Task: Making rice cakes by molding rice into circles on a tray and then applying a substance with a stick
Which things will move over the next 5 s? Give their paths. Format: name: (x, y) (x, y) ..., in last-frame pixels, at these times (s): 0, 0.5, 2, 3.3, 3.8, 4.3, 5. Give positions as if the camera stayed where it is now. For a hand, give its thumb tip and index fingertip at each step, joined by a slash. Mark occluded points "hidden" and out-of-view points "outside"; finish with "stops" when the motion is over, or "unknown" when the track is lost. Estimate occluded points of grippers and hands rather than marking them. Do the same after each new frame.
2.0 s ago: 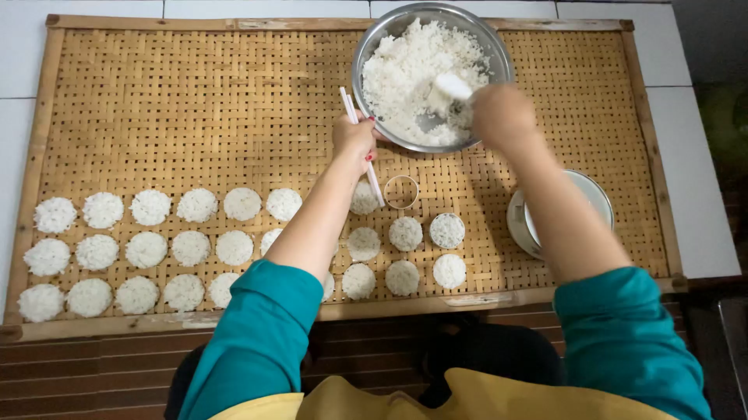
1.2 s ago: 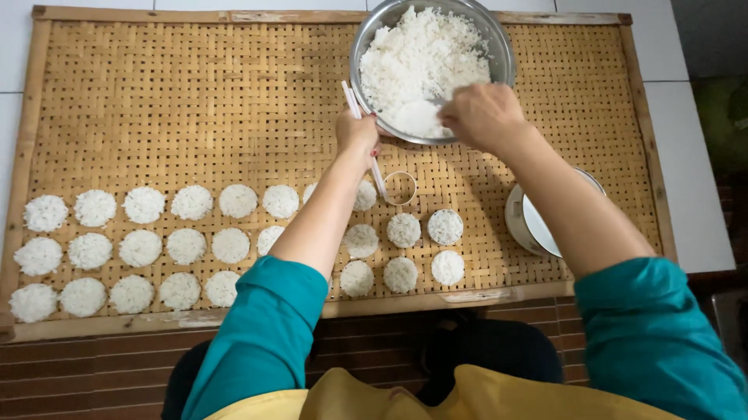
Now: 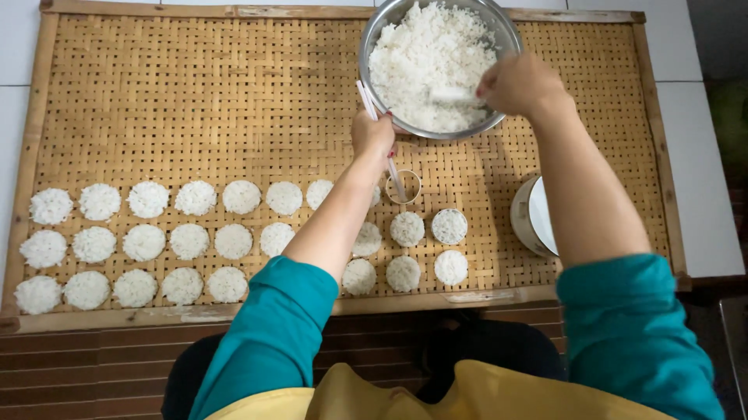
white plastic spoon: (470, 94) (452, 113) (445, 107) (440, 102) (458, 103) (440, 93) (462, 108)
right hand: (487, 93)/(489, 88) (461, 112)/(467, 109) (462, 112)/(457, 102) (454, 109)/(451, 100) (475, 111)/(472, 102) (451, 92)/(450, 89) (476, 120)/(472, 108)

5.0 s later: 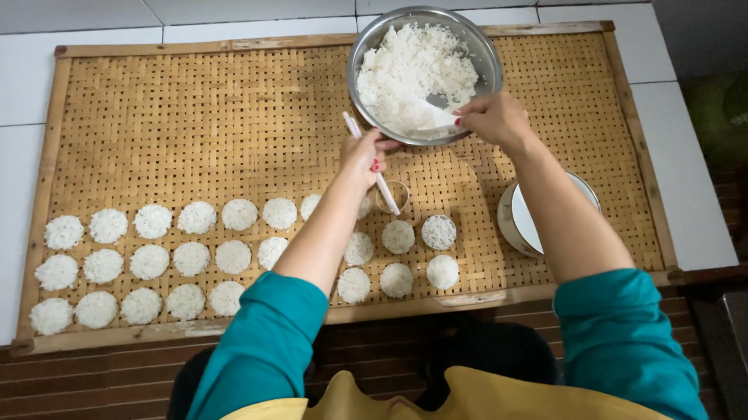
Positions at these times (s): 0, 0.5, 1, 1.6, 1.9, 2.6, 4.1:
white plastic spoon: (446, 117) (429, 167) (418, 175) (419, 180) (418, 182) (424, 170) (450, 129)
pale pink chopstick: (369, 163) (295, 205) (285, 233) (305, 173) (336, 172) (352, 180) (369, 192)
pale pink chopstick: (375, 166) (303, 210) (295, 236) (312, 189) (331, 180) (346, 188) (417, 232)
left hand: (374, 129)/(376, 132) (283, 164)/(299, 168) (268, 193)/(287, 195) (296, 155)/(315, 152) (322, 162)/(336, 164) (341, 171)/(351, 176) (370, 178)/(377, 182)
right hand: (461, 127)/(457, 117) (448, 178)/(446, 165) (434, 176)/(428, 173) (432, 183)/(428, 177) (431, 184)/(429, 181) (447, 176)/(436, 169) (439, 254)/(426, 240)

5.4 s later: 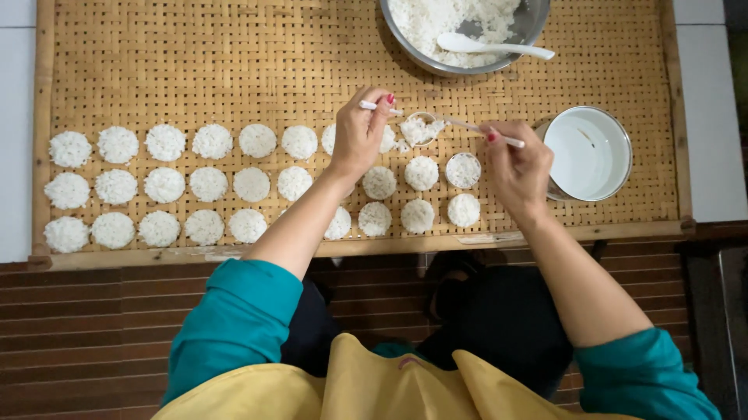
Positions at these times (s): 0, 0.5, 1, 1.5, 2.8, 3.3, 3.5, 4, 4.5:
pale pink chopstick: (479, 129) (443, 155) (462, 140) (478, 129) (467, 136) (436, 147) (437, 145) (465, 130) (469, 130)
left hand: (388, 97)/(394, 103) (401, 106)/(398, 118) (396, 97)/(402, 108) (402, 100)/(407, 109) (397, 97)/(403, 109) (401, 105)/(402, 117) (401, 103)/(401, 117) (405, 103)/(405, 113) (393, 100)/(397, 112)
right hand: (491, 129)/(480, 125) (450, 156)/(442, 159) (481, 136)/(465, 138) (508, 123)/(490, 125) (489, 132)/(475, 134) (447, 146)/(437, 147) (449, 143)/(439, 145) (486, 127)/(471, 129) (497, 122)/(479, 127)

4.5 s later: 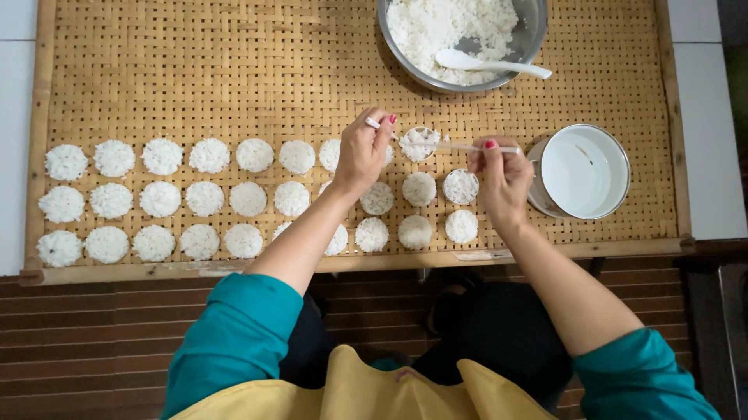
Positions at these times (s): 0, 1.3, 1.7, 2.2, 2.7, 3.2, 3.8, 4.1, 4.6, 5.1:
pale pink chopstick: (385, 131) (388, 131) (398, 132) (394, 132) (378, 125) (343, 135) stops
pale pink chopstick: (465, 146) (445, 155) (468, 144) (471, 150) (485, 143) (458, 132) (472, 130) (468, 131) (472, 143) (472, 142)
left hand: (391, 116)/(395, 128) (393, 117)/(400, 129) (406, 120)/(409, 130) (405, 120)/(406, 131) (376, 109)/(389, 119) (311, 122)/(338, 126) (326, 128)/(333, 122) stops
right hand: (492, 139)/(476, 143) (455, 159)/(443, 157) (492, 140)/(478, 142) (488, 144)/(474, 149) (511, 132)/(495, 136) (485, 125)/(471, 129) (507, 122)/(492, 125) (498, 123)/(485, 127) (501, 130)/(489, 137) (502, 131)/(490, 136)

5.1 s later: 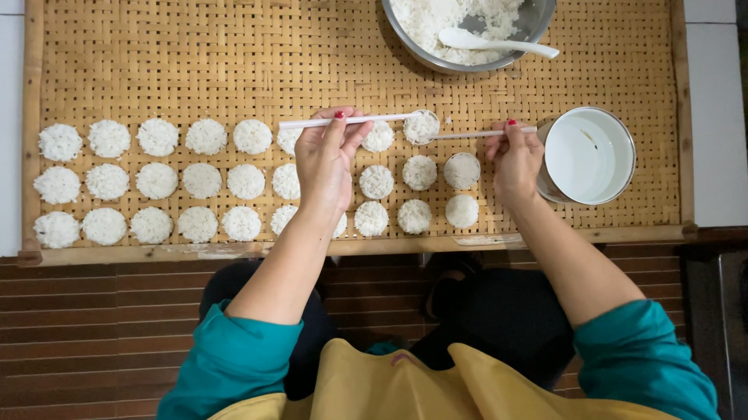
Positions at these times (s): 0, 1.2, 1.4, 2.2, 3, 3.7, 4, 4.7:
pale pink chopstick: (483, 133) (466, 125) (469, 126) (467, 129) (473, 139) (484, 128) (492, 124) (487, 121)
right hand: (514, 122)/(502, 127) (498, 114)/(484, 120) (505, 116)/(491, 122) (500, 115)/(486, 124) (504, 122)/(491, 131) (521, 119)/(507, 122) (531, 113)/(517, 117) (520, 111)/(503, 118)

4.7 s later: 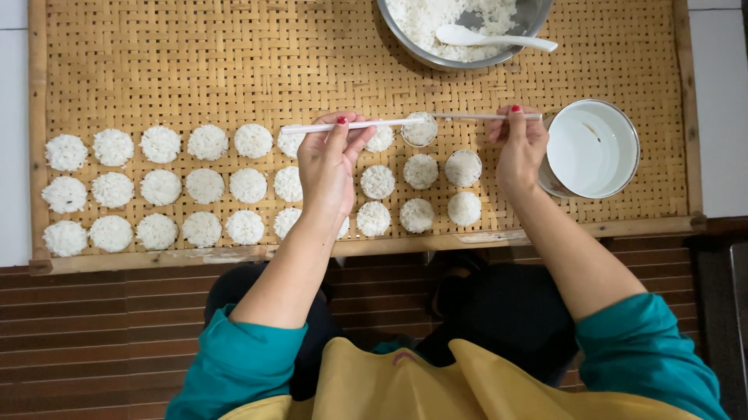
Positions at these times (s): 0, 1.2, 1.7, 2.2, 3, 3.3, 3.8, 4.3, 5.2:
pale pink chopstick: (485, 115) (475, 124) (483, 124) (469, 127) (493, 123) (489, 125) (494, 120) (486, 122) (479, 116)
right hand: (518, 104)/(501, 112) (508, 110)/(492, 116) (520, 110)/(508, 117) (504, 113)/(490, 120) (534, 109)/(524, 114) (524, 112)/(513, 118) (534, 107)/(519, 114) (522, 108)/(508, 116) (513, 106)/(497, 113)

